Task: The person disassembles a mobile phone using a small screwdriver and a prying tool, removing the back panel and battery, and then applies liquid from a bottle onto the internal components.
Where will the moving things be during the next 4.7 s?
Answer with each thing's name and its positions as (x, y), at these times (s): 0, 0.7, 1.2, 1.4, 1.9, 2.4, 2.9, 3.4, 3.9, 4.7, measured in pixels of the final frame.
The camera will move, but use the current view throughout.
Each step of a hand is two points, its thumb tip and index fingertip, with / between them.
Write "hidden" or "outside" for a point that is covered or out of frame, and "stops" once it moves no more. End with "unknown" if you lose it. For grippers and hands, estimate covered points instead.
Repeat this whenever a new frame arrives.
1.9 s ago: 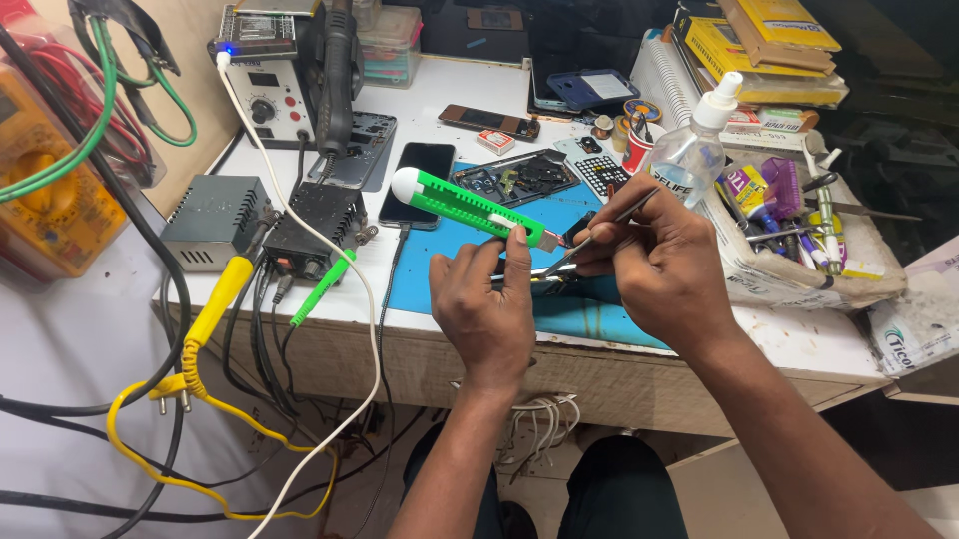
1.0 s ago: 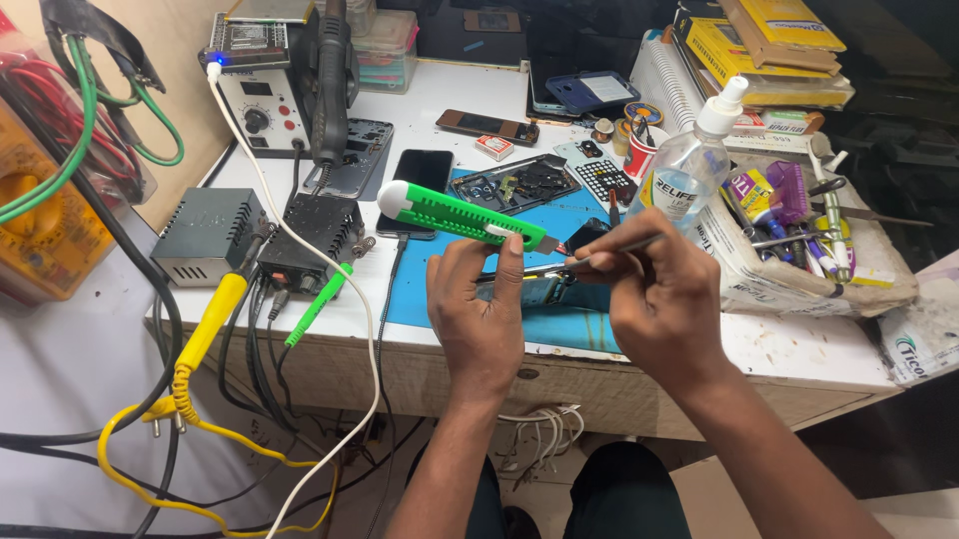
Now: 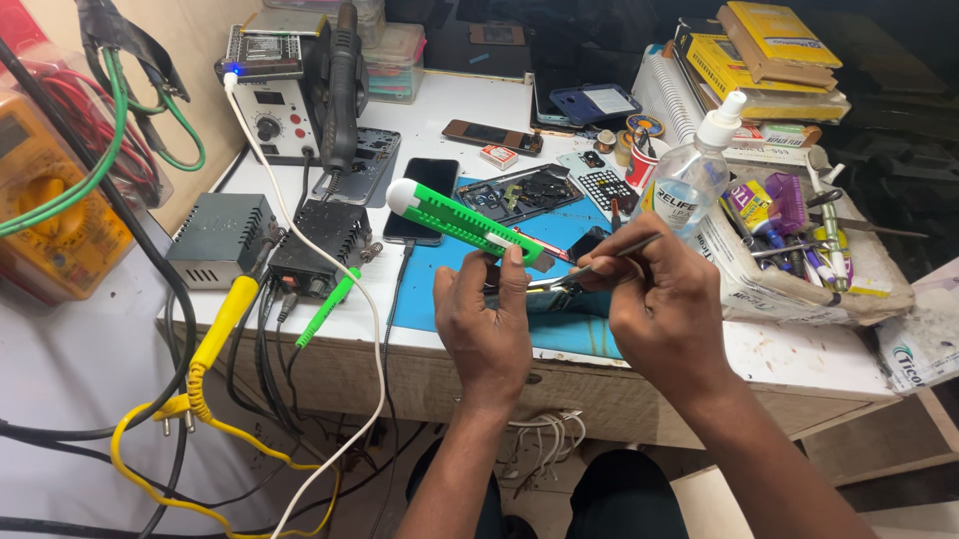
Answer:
metal tweezers: (602, 262) (625, 295) (632, 283) (628, 265) (616, 224) (612, 268) (612, 229) (606, 226) (611, 281) (604, 264)
right hand: (618, 254)/(604, 256) (629, 293)/(632, 289) (640, 271)/(654, 275) (640, 248)/(646, 251) (619, 211)/(619, 211) (627, 259)/(621, 264) (614, 218)/(615, 217) (611, 208)/(613, 211) (622, 274)/(618, 279) (642, 227)/(658, 154)

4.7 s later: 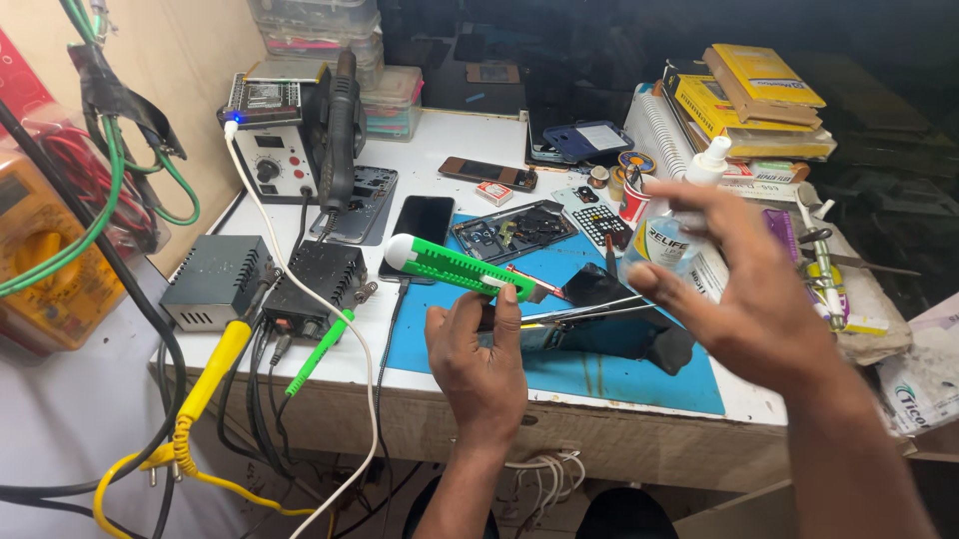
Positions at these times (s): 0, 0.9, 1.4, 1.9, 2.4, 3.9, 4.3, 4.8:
green utility knife: (463, 271) (556, 262) (539, 257) stops
opened phone with exposed battery: (545, 326) (541, 339) (504, 319) (508, 300) (500, 293) (500, 300) (511, 297) (522, 307)
metal tweezers: (599, 310) (627, 303) (592, 270) (598, 290) hidden (577, 294) (608, 309) (617, 321)
clear spray bottle: (670, 237) (670, 237) (670, 237) (716, 242) (621, 367) (676, 246) stops
left hand: (515, 294)/(509, 303) (509, 343)/(521, 315) (466, 284)/(457, 278) (477, 259)/(479, 259) (474, 260)/(454, 261) (464, 262)/(452, 255) (486, 257)/(470, 250) (535, 273)/(483, 248)
right hand: (634, 276)/(647, 205) (540, 262)/(529, 219) (724, 139)/(750, 101) (746, 214)/(811, 156) (555, 317)/(539, 270) (698, 187)/(738, 161) (630, 340)/(666, 263) (613, 316)/(594, 312)

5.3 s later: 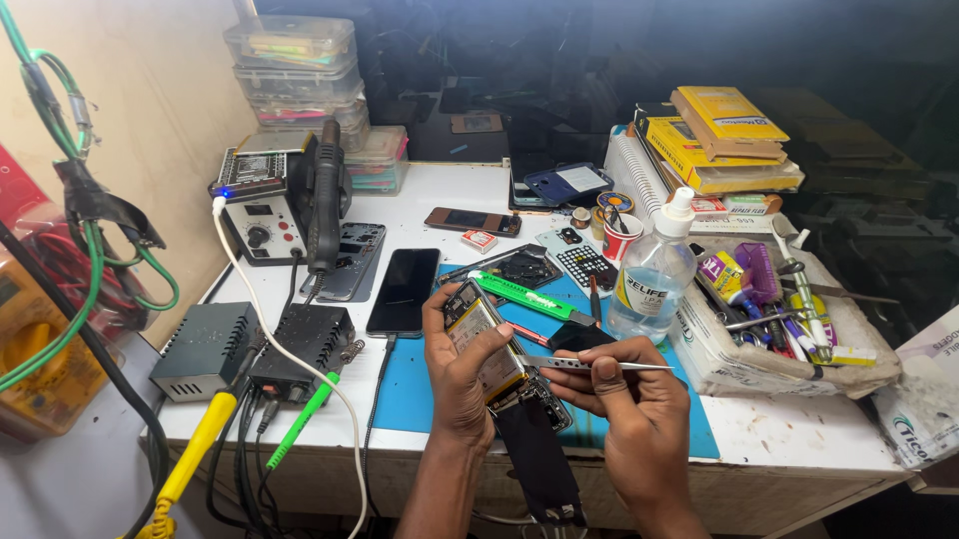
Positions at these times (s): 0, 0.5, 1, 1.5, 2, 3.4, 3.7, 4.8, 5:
opened phone with exposed battery: (501, 359) (499, 356) (500, 358) (488, 361) (487, 362) (481, 359) (524, 331) (522, 345) (518, 345)
metal tweezers: (595, 364) (596, 366) (591, 363) (569, 351) (566, 351) (560, 386) (606, 355) (591, 337) (590, 334)
left hand: (506, 334)/(464, 286) (505, 338)/(464, 288) (498, 337)/(465, 290) (478, 333)/(456, 290) (475, 334)/(455, 290) (466, 340)/(451, 288) (522, 332)/(471, 266) (537, 356)/(473, 287) (531, 360)/(467, 293)
right hand: (605, 353)/(586, 361) (608, 352)/(589, 362) (605, 348)/(586, 360) (563, 337)/(550, 352) (560, 340)/(547, 353) (558, 391)/(538, 382) (603, 359)/(587, 345) (599, 343)/(576, 335) (594, 337)/(576, 334)

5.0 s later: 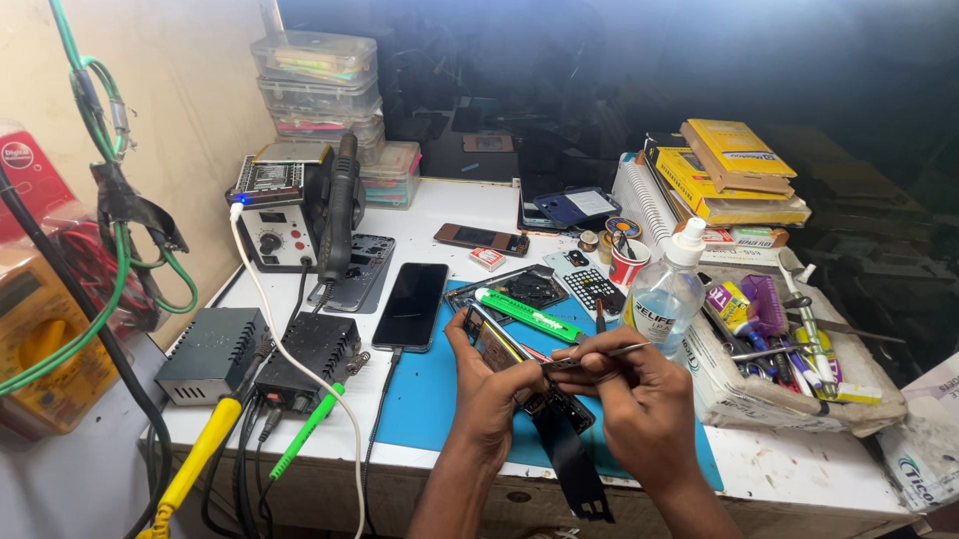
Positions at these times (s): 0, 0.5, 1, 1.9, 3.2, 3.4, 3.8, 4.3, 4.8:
opened phone with exposed battery: (521, 364) (520, 367) (518, 365) (519, 366) (498, 354) (493, 352) (543, 342) (572, 334) (577, 335)
metal tweezers: (593, 356) (596, 351) (595, 353) (582, 341) (571, 299) (582, 292) (645, 238) (716, 228) (723, 230)
clear spray bottle: (664, 296) (664, 296) (664, 296) (664, 296) (547, 437) (558, 426) (624, 419) (628, 431) (632, 430)
left hand: (534, 380)/(472, 309) (533, 378)/(475, 309) (534, 377)/(476, 310) (534, 374)/(475, 313) (471, 345)/(445, 334) (458, 348)/(450, 336) (515, 347)/(507, 354) (560, 360)/(543, 369) (567, 361)/(542, 366)
right hand: (598, 360)/(580, 356) (597, 347)/(584, 350) (596, 354)/(583, 354) (585, 343)/(565, 343) (507, 384)/(518, 331) (498, 357)/(522, 316) (557, 334)/(570, 286) (596, 346)/(610, 305) (603, 351)/(614, 301)

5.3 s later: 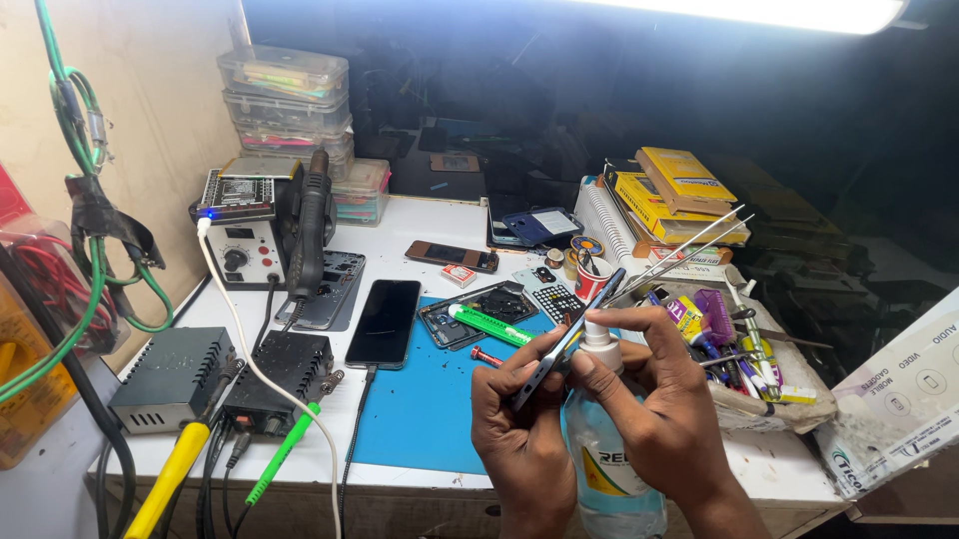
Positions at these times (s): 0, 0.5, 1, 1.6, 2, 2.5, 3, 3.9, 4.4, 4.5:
opened phone with exposed battery: (560, 347) (467, 334) (441, 321) (493, 355) (513, 389) (509, 389) (521, 376) (500, 339) (504, 343) (506, 346)
metal tweezers: (686, 250) (483, 232) (453, 224) (542, 321) (593, 384) (587, 375) (607, 376) (586, 333) (597, 347) (598, 347)
clear spray bottle: (611, 442) (686, 359) (619, 298) (646, 315) stops
left hand: (552, 375)/(532, 377) (420, 350)/(416, 356) (383, 314)/(393, 311) (485, 300)/(480, 300) (515, 336)/(503, 323) (501, 338)/(485, 323) (560, 401)/(473, 314) (535, 352)/(451, 295) (547, 362)/(462, 294) (548, 366)/(467, 296)
right hand: (584, 366)/(593, 322) (713, 290)/(755, 237) (627, 242)/(658, 226) (567, 377)/(587, 397) (572, 376)/(556, 361) (593, 364)/(571, 402) (604, 370)/(578, 391) (579, 329)/(571, 326) (601, 336)/(598, 342) (604, 339)/(600, 343)

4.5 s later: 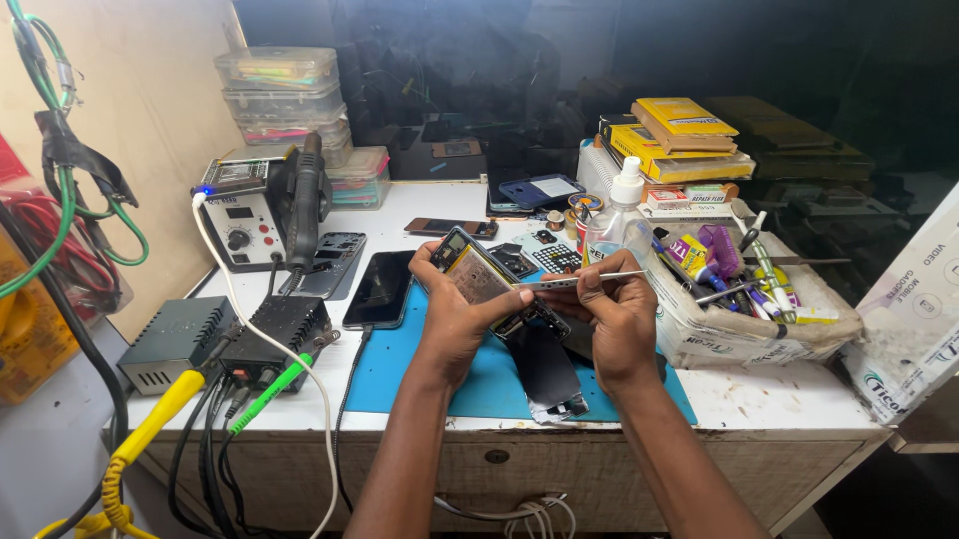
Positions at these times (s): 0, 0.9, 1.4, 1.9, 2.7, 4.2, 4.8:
metal tweezers: (584, 279) (574, 277) (577, 275) (580, 273) (580, 269) (585, 258) (579, 256)
left hand: (530, 296)/(452, 244) (511, 290)/(440, 247) (516, 286)/(441, 245) stops
right hand: (588, 268)/(587, 275) (576, 266)/(577, 273) (583, 264)/(582, 271) (584, 261)/(584, 267) (585, 257)/(584, 262) (581, 247)/(582, 251) (585, 239)/(581, 245)

